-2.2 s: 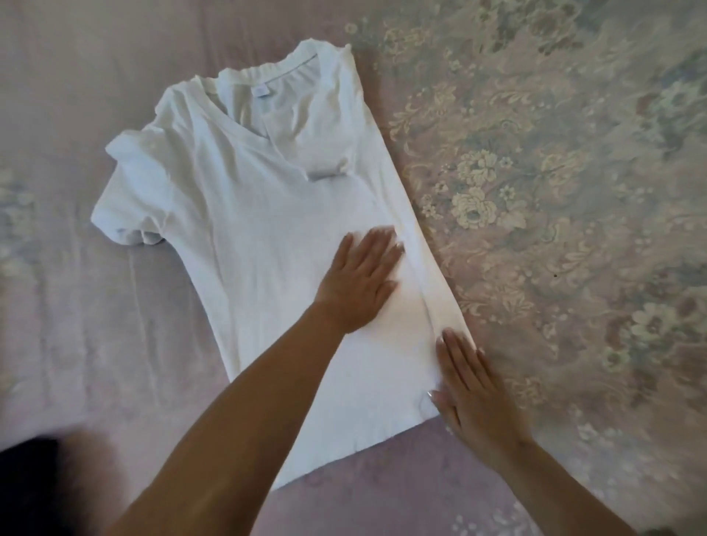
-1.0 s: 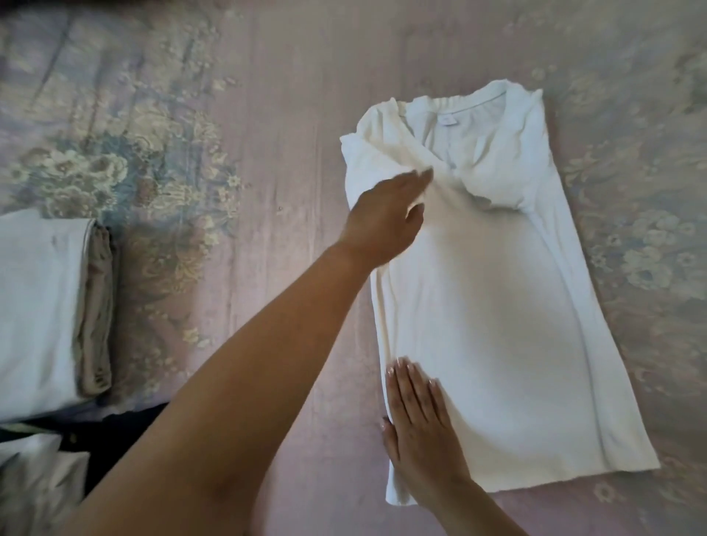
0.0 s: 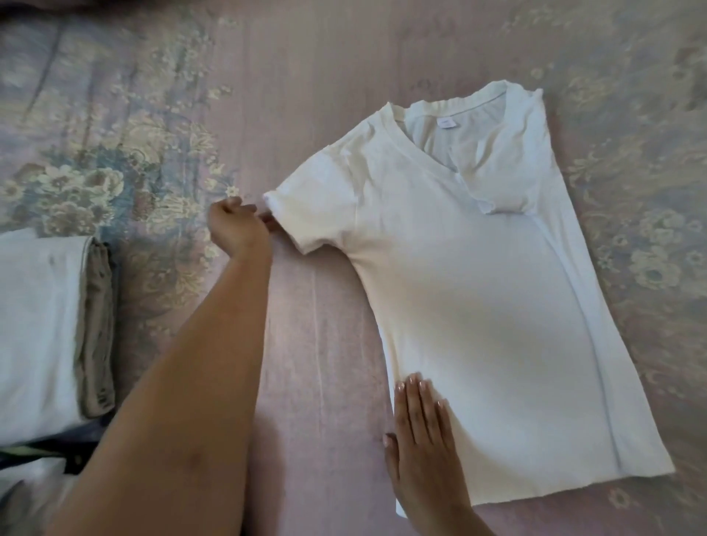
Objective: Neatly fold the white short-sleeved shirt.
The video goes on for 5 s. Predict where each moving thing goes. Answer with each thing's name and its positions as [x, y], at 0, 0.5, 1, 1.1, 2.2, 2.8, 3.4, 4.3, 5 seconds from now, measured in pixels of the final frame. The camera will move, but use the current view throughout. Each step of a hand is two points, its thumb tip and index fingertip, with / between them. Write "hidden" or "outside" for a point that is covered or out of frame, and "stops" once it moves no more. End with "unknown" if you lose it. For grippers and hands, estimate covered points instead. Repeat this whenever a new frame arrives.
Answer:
white short-sleeved shirt: [492, 298] [487, 296] [514, 289] [513, 291] [494, 282] [539, 415] [553, 492] [511, 401] [507, 437]
left hand: [232, 206]/[247, 206] [297, 206]/[277, 213] [369, 113]/[346, 117] [404, 109]/[379, 114] [481, 474]/[500, 445] outside [457, 502]/[470, 504] [458, 393]/[427, 356] outside/[453, 531]
right hand: [398, 422]/[407, 384] [422, 446]/[431, 408] [490, 449]/[489, 441] [502, 454]/[501, 450] [640, 462]/[613, 392] outside [676, 482]/[661, 482] [569, 362]/[569, 322] [684, 528]/[615, 497]

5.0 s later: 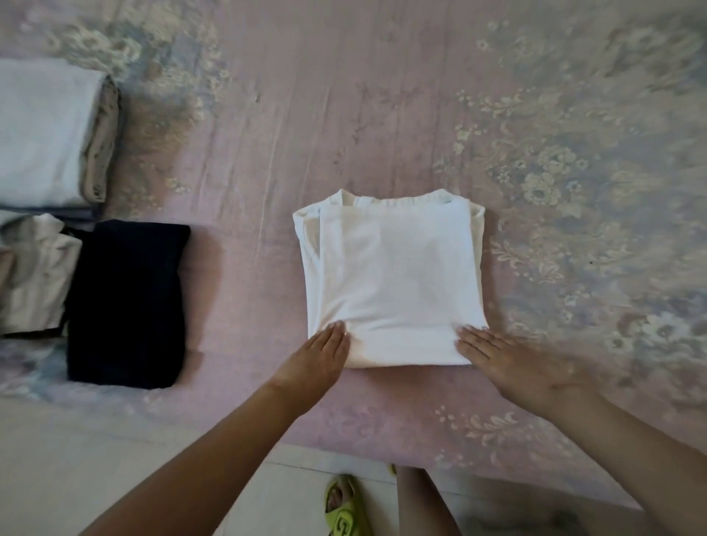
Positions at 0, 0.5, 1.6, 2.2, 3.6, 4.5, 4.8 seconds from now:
white short-sleeved shirt: [392, 282] [392, 309] [386, 303] [385, 305] [436, 297] [435, 297] [285, 291]
left hand: [318, 370]/[338, 342] [304, 274]/[309, 281] [373, 315]/[365, 284] [321, 310]/[281, 298] [435, 333]/[411, 283] [417, 298]/[398, 292] [249, 304]/[235, 288]
right hand: [497, 351]/[458, 331] [475, 266]/[475, 257] [387, 318]/[392, 284] [370, 345]/[383, 309] [436, 287]/[435, 260] [442, 287]/[461, 287] [302, 285]/[320, 278]

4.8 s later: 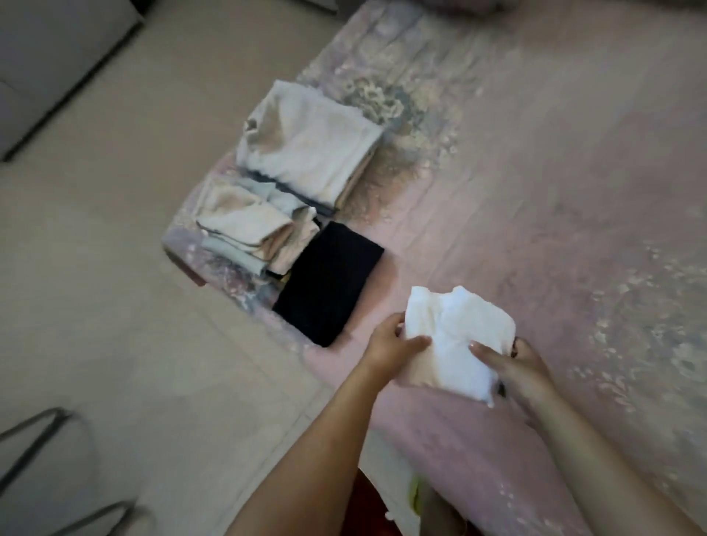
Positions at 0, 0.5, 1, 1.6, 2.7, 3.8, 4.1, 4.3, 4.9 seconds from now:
white short-sleeved shirt: [456, 343] [250, 229] [227, 202] stops
folded black garment: [329, 283] [329, 283] [329, 283] [329, 283] [339, 292] [287, 100] [281, 116] [294, 129] [294, 129]
left hand: [426, 336]/[415, 319] [220, 218]/[216, 199] [220, 207]/[233, 192] [243, 234]/[255, 216] [328, 289]/[332, 297] [254, 105]/[255, 106] [232, 104]/[221, 86] [274, 138]/[286, 115] [214, 159]/[223, 153]
right hand: [467, 344]/[474, 342] [262, 240]/[295, 238] [237, 222]/[256, 219] [300, 273]/[324, 261] [343, 286]/[342, 287] [291, 118]/[323, 110] [297, 141]/[320, 118] [291, 162]/[299, 136] [241, 168]/[299, 177]

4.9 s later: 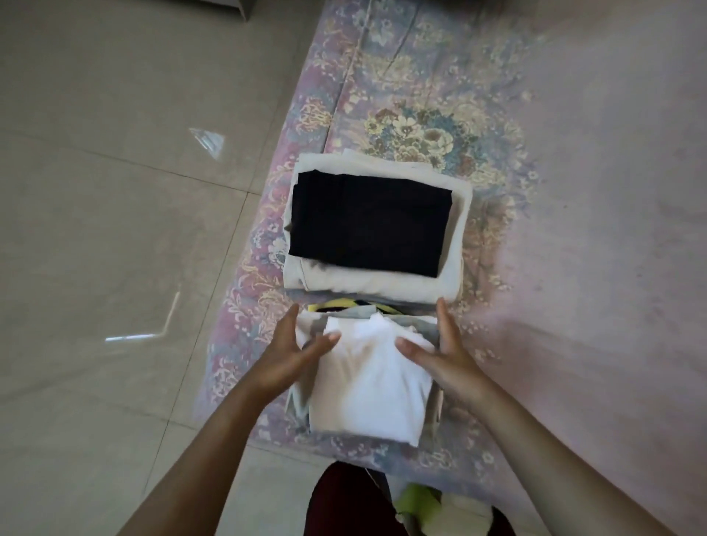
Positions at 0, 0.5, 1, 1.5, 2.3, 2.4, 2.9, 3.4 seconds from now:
white short-sleeved shirt: [368, 379] [366, 374] [365, 381] [389, 302] [372, 155] stops
stack of small folded clothes: [368, 374] [371, 379] [368, 384] [387, 309] [371, 206] stops
left hand: [338, 326]/[306, 292] [339, 372]/[309, 338] [342, 384]/[330, 354] [356, 309]/[337, 258] [385, 166]/[381, 121] [390, 179]/[385, 137] [371, 206]/[373, 169] [374, 195]/[372, 172]
right hand: [393, 329]/[434, 291] [390, 386]/[393, 364] [390, 386]/[394, 375] [438, 322]/[425, 274] [384, 114]/[392, 76] [379, 115]/[392, 90] [383, 202]/[393, 173] [388, 186]/[400, 162]

